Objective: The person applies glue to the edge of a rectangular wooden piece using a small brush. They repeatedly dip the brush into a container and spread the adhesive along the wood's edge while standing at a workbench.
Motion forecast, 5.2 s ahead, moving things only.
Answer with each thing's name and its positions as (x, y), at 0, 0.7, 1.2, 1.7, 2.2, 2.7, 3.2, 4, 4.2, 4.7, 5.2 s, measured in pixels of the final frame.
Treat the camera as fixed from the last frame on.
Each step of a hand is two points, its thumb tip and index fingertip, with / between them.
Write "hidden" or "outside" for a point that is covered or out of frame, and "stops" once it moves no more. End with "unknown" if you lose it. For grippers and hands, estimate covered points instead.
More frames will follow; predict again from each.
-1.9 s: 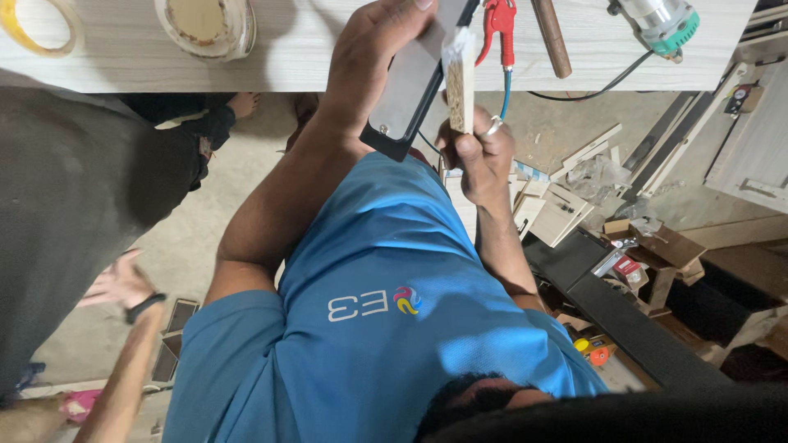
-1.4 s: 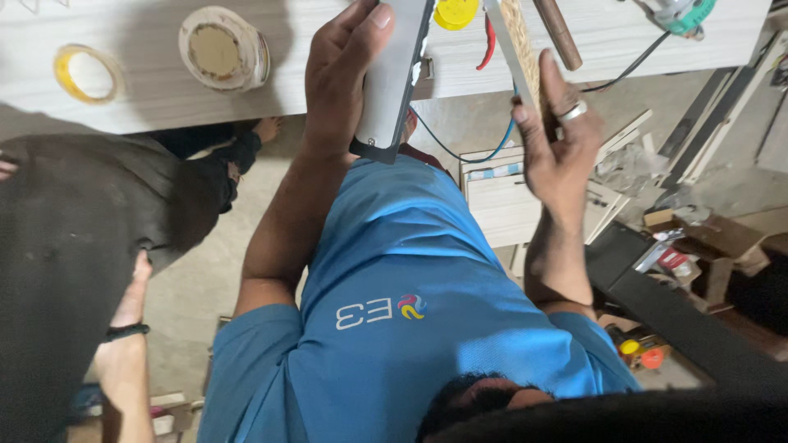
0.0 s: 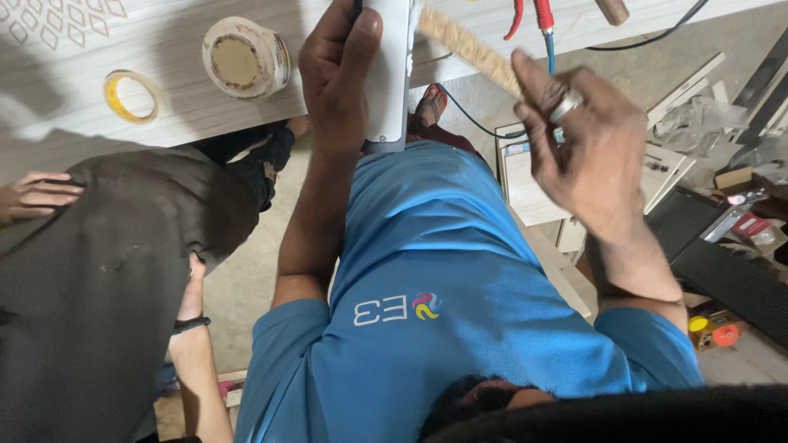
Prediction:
black and grey rectangular piece: (389, 64) (370, 64) (372, 66) (379, 74) (385, 68) (386, 67) (379, 60) (382, 52) (385, 47) (381, 45) (323, 36)
chipboard glue stick: (480, 55) (456, 85) (471, 85) (489, 77) (470, 103) (489, 49) (485, 66) (522, 3) outside (532, 39) (469, 53)
left hand: (365, 26)/(386, 7) (337, 7)/(355, 21) (341, 12)/(357, 24) (373, 38)/(367, 32) (360, 20)/(367, 27) (365, 16)/(377, 36) (357, 2)/(380, 22) outside/(389, 20) (365, 2)/(390, 28) outside/(388, 18) outside/(344, 1)
right hand: (519, 103)/(519, 58) (516, 130)/(497, 87) (494, 125)/(500, 83) (517, 99)/(517, 84) (519, 112)/(510, 90) (548, 69)/(517, 61) (551, 91)/(500, 63) (565, 48)/(539, 16) (571, 55)/(542, 7) (550, 85)/(522, 54) (494, 94)/(491, 59)

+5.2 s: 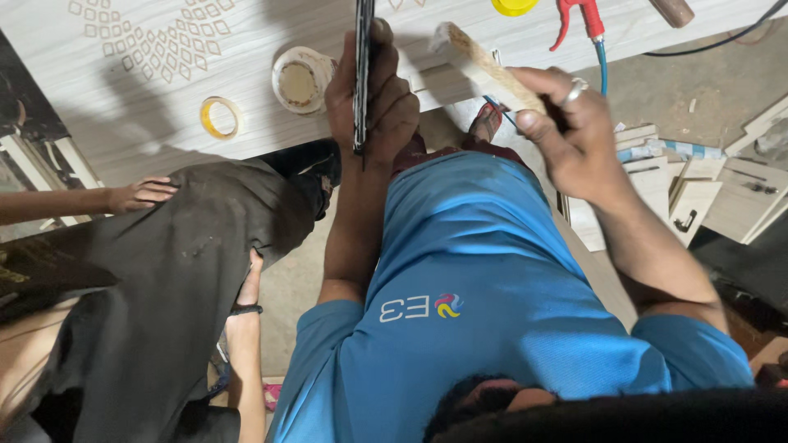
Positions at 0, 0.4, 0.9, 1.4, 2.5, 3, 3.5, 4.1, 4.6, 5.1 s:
black and grey rectangular piece: (362, 68) (381, 73) (417, 76) (420, 71) (433, 73) (400, 77) (398, 50) (416, 40) (418, 23) (415, 27)
chipboard glue stick: (492, 74) (466, 39) (452, 15) (444, 27) (459, 84) (524, 56) (524, 50) (501, 38) (480, 66) (490, 86)
left hand: (345, 39)/(378, 38) (378, 54)/(396, 71) (410, 34)/(427, 76) (413, 27)/(430, 72) (402, 22)/(439, 59) (379, 25)/(404, 72) (367, 49)/(394, 67) (388, 56)/(409, 70) (409, 58)/(406, 54) (413, 52)/(409, 29)
right hand: (518, 110)/(514, 78) (479, 94)/(473, 52) (475, 60)/(475, 9) (470, 74)/(466, 30) (475, 120)/(478, 84) (532, 117)/(537, 69) (530, 107)/(548, 61) (501, 101)/(527, 52) (485, 130)/(500, 79) (500, 151)/(513, 95)

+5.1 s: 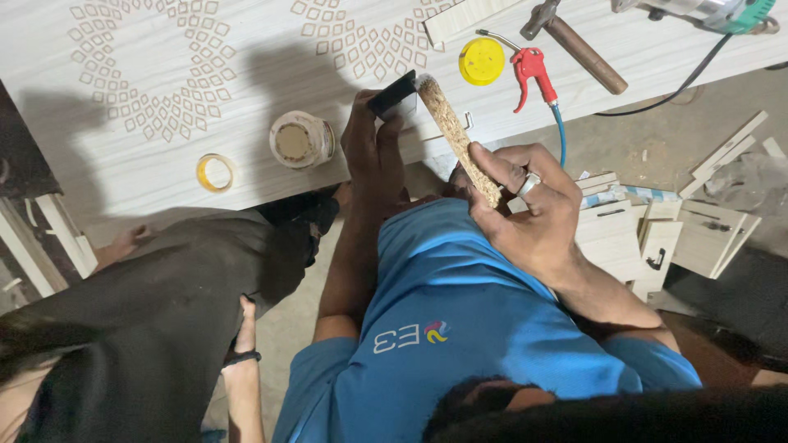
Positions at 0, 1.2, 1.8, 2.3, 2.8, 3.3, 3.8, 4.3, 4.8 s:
black and grey rectangular piece: (394, 98) (382, 101) (342, 209) (308, 224) (311, 189) (340, 162) (345, 170) (326, 180) (337, 175)
chipboard glue stick: (458, 139) (496, 110) (378, 144) (328, 141) (332, 107) (331, 122) (387, 129) (405, 118) (430, 114)
white glue jar: (300, 140) (300, 140) (300, 140) (300, 140) (300, 140) (300, 140) (321, 170) (304, 178) (304, 178)
left hand: (393, 117)/(389, 100) (390, 118)/(388, 115) (337, 220)/(339, 208) (311, 239)/(305, 224) (309, 207)/(305, 182) (332, 174)/(331, 157) (342, 182)/(336, 170) (327, 193)/(324, 181) (344, 193)/(337, 173)
right hand: (473, 190)/(477, 145) (498, 160)/(517, 119) (429, 162)/(410, 135) (358, 134)/(343, 127) (348, 126)/(338, 114) (345, 139)/(337, 125) (382, 134)/(388, 119) (429, 110)/(447, 86) (488, 105)/(478, 96)

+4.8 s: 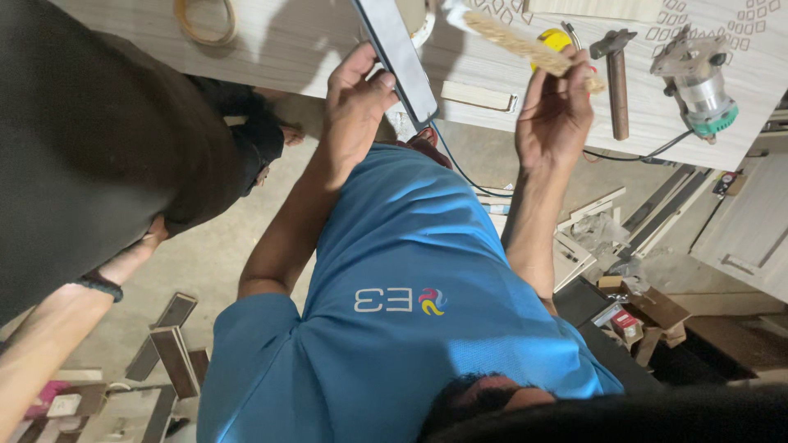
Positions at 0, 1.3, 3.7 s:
black and grey rectangular piece: (396, 52) (462, 78) (367, 117)
chipboard glue stick: (523, 47) (675, 38) (547, 32)
left hand: (391, 78)/(396, 49) (424, 105)/(445, 80) (353, 153)/(361, 136)
right hand: (591, 70)/(582, 56) outside (682, 23)/(665, 13)

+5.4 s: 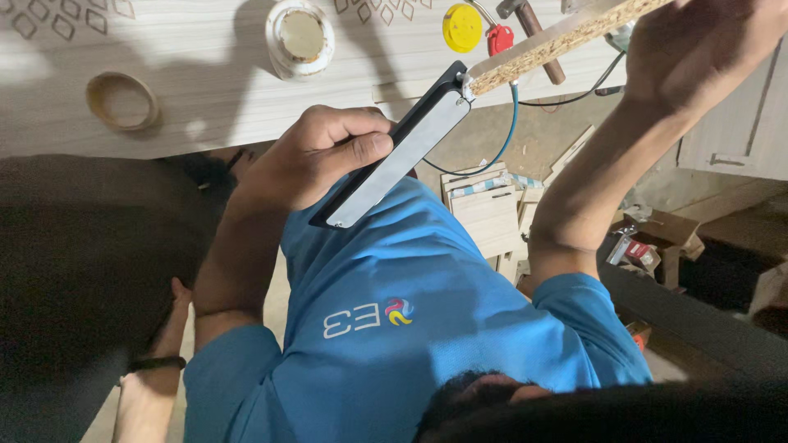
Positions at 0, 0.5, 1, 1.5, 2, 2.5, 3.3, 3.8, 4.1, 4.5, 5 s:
black and grey rectangular piece: (396, 150) (402, 150) (405, 136) (405, 105) (398, 96) (368, 47) (397, 56) (403, 69) (404, 70) (407, 80) (391, 78)
chipboard glue stick: (569, 37) (568, 42) (568, 48) (646, 56) (630, 102) (659, 58) (581, 75) (575, 72) (570, 72) (573, 67) (565, 86)
left hand: (386, 145)/(404, 148) (389, 150)/(402, 153) (378, 139)/(391, 142) (362, 119)/(373, 108) (357, 108)/(368, 99) (352, 81)/(362, 75) (392, 80)/(392, 62) (402, 100)/(399, 90) (401, 100)/(399, 87) (396, 99)/(396, 74) (384, 89)/(384, 52)

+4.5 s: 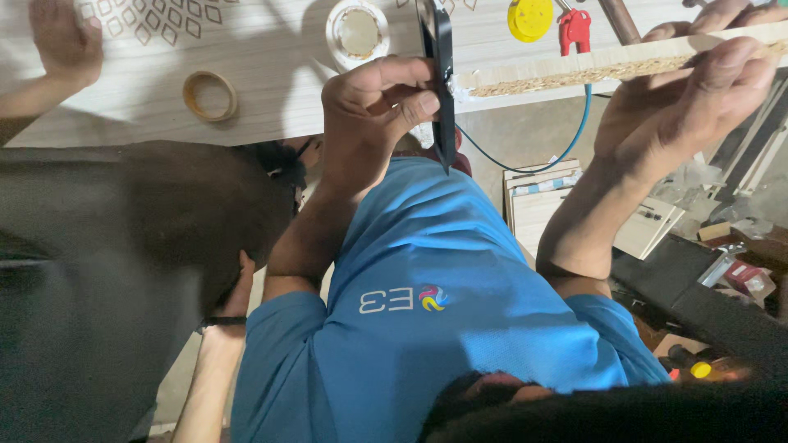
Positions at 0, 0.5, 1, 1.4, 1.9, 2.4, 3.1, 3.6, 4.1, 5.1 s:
black and grey rectangular piece: (443, 80) (429, 79) (422, 76) (421, 77) (423, 83) (431, 91) (415, 78) (392, 60) (419, 85) (423, 98)
chipboard glue stick: (628, 64) (616, 84) (615, 118) (584, 163) (589, 181) (613, 90) (604, 95) (608, 100) (539, 85) (564, 91)
left hand: (432, 99)/(433, 74) (421, 89)/(423, 53) (420, 88)/(416, 51) (420, 82)/(419, 46) (423, 83)/(422, 48) (427, 85)/(430, 53) (403, 73)/(401, 29) (376, 59)/(371, 17) (397, 58)/(401, 24) (406, 67)/(415, 32)
right hand: (725, 63)/(714, 44) (749, 121)/(747, 96) (683, 166)/(752, 161) (646, 245)/(685, 210) (620, 230)/(589, 194) (589, 109)/(648, 79) (542, 102)/(593, 79) (596, 102)/(631, 97) (550, 107)/(573, 72) (573, 107)/(598, 70)

